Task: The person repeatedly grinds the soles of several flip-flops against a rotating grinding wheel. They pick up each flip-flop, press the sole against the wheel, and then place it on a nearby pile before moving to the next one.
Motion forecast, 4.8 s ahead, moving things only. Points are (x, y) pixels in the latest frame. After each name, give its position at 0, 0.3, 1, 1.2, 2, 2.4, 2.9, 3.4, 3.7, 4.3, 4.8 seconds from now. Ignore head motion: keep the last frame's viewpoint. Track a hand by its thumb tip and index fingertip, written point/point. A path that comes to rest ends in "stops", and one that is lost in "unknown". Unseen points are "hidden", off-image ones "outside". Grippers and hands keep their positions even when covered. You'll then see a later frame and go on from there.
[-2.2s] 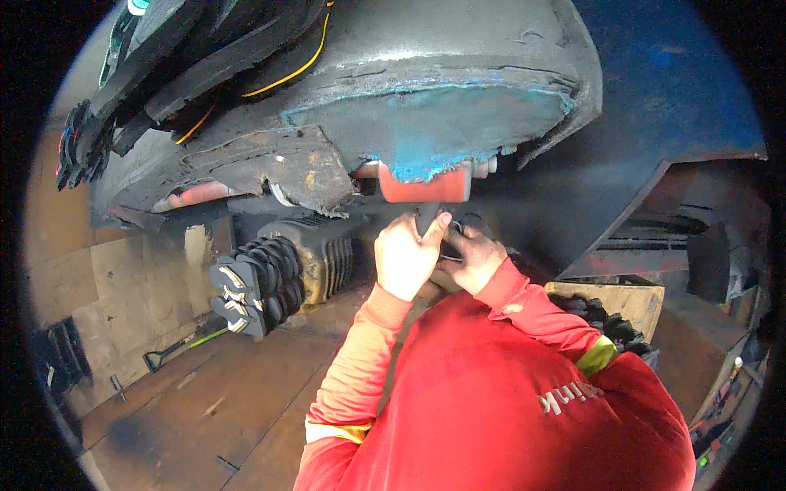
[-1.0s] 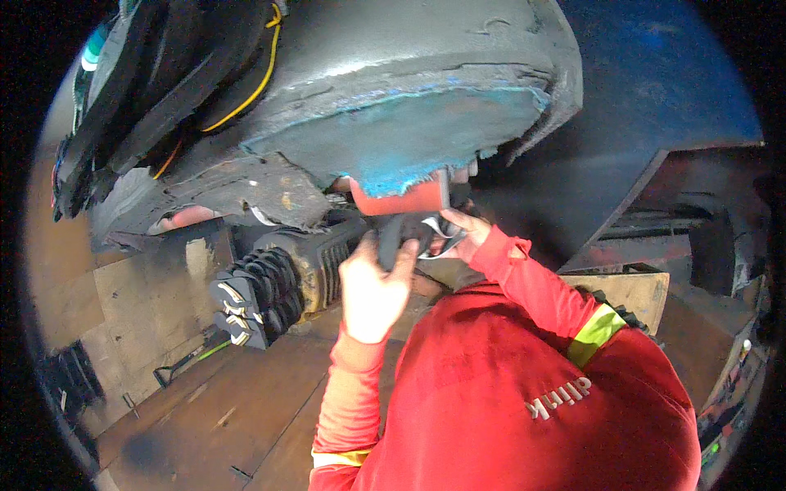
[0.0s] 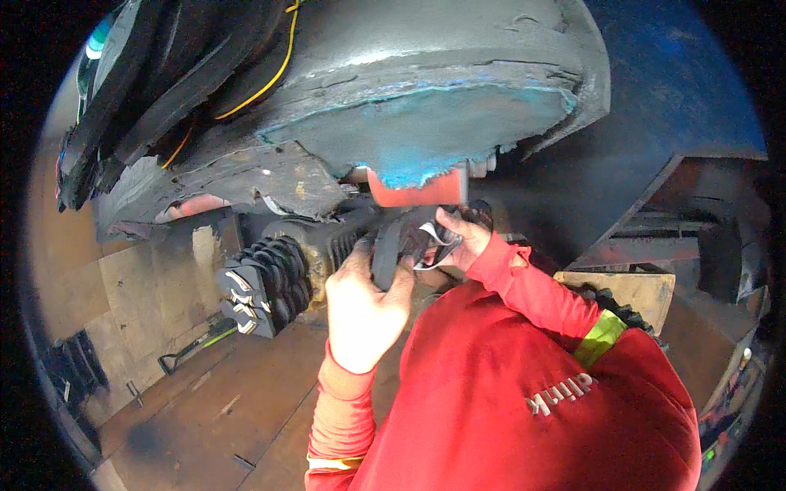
black flip-flop with grey-white straps: (405, 239) (424, 231) (410, 244) (407, 261) (404, 292) (410, 265) (406, 297) (429, 282) (426, 288) (432, 268) (433, 288)
left hand: (402, 260)/(387, 246) (421, 242)/(409, 228) (400, 286)/(382, 257) (397, 311)/(379, 279) (396, 347)/(374, 314) (399, 319)/(379, 284) (413, 384)/(375, 345) (417, 367)/(412, 321) (412, 371)/(408, 339) (421, 305)/(391, 263) (441, 245)/(437, 226)
right hand: (442, 210)/(424, 217) (452, 203)/(437, 210) (439, 206)/(414, 217) (445, 216)/(419, 226) (437, 236)/(417, 229) (444, 217)/(422, 217) (425, 259)/(434, 207) (446, 242)/(438, 202) (442, 252)/(447, 197) (441, 255)/(459, 200) (435, 232)/(441, 196)

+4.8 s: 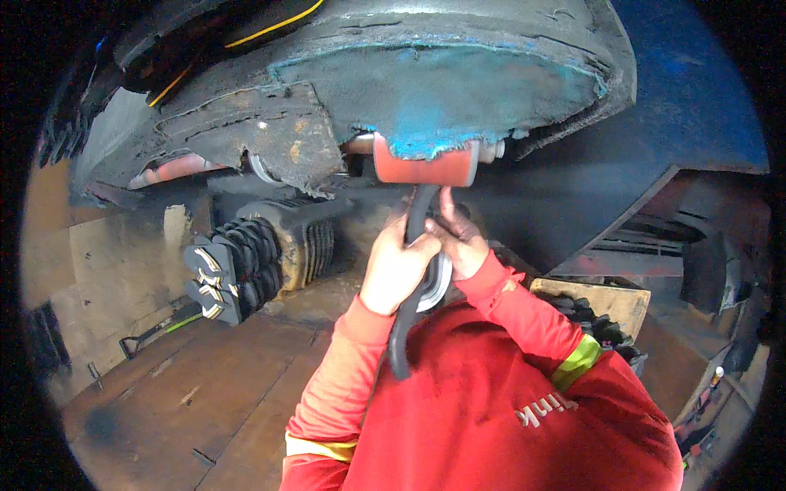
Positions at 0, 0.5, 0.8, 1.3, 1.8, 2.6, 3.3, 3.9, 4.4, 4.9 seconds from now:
black flip-flop with grey-white straps: (418, 280) (428, 281) (426, 267) (414, 247) (413, 281) (417, 222) (417, 224) (421, 213) (433, 206) (420, 222)
left hand: (433, 233)/(428, 214) (435, 252)/(421, 208) (442, 223)/(433, 189) (420, 232)/(411, 207) (424, 229)/(423, 217) (428, 212)/(404, 200) (433, 227)/(407, 201) (435, 203)/(402, 221) (442, 204)/(423, 184) (429, 234)/(415, 206)
right hand: (425, 221)/(432, 187) (430, 233)/(436, 184) (432, 209)/(435, 184) (415, 264)/(430, 199) (411, 268)/(417, 191) (400, 280)/(405, 217) (414, 268)/(412, 222) (413, 279)/(406, 221) (431, 266)/(428, 218) (421, 269)/(422, 218)

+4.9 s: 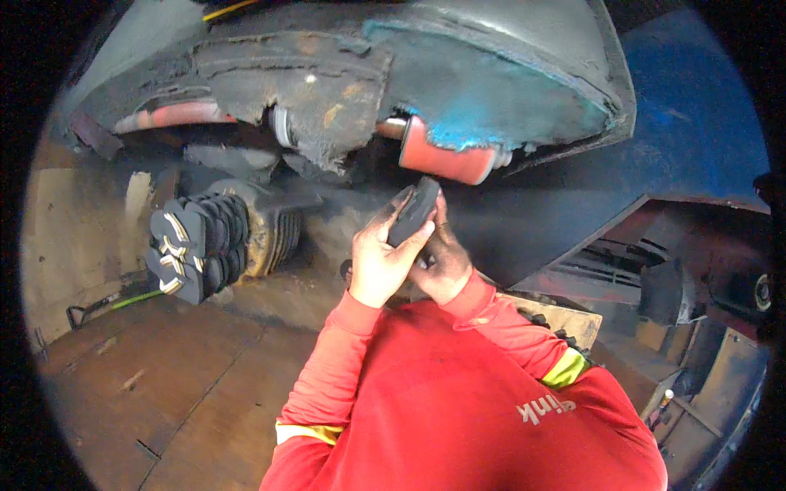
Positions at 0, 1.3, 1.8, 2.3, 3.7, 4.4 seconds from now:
left hand: (428, 225)/(416, 197) (423, 230)/(408, 191) (429, 208)/(406, 196) (438, 216)/(408, 208) (432, 219)/(416, 201) (426, 218)/(405, 195)
right hand: (405, 263)/(414, 213) (411, 252)/(416, 205) (396, 255)/(401, 206) (408, 256)/(407, 214) (407, 256)/(405, 215) (390, 271)/(391, 222)

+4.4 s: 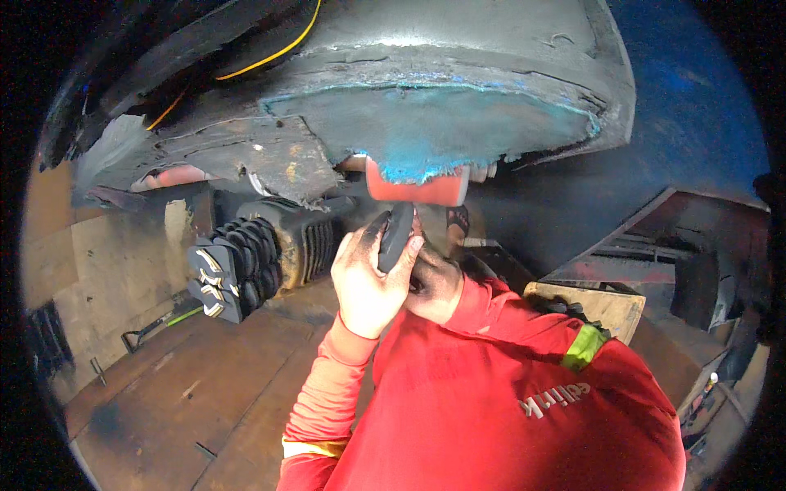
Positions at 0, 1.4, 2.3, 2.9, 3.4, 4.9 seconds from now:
black flip-flop with grey-white straps: (397, 236) (372, 283) (268, 429) hidden hidden hidden
left hand: (415, 243)/(392, 222) (323, 288)/(321, 262) (228, 367)/(218, 303) (243, 293)/(261, 270) (284, 309)/(299, 299) (462, 335)/(474, 301)
right hand: (398, 288)/(391, 242) (414, 347)/(401, 325) (427, 458)/(376, 445) unknown

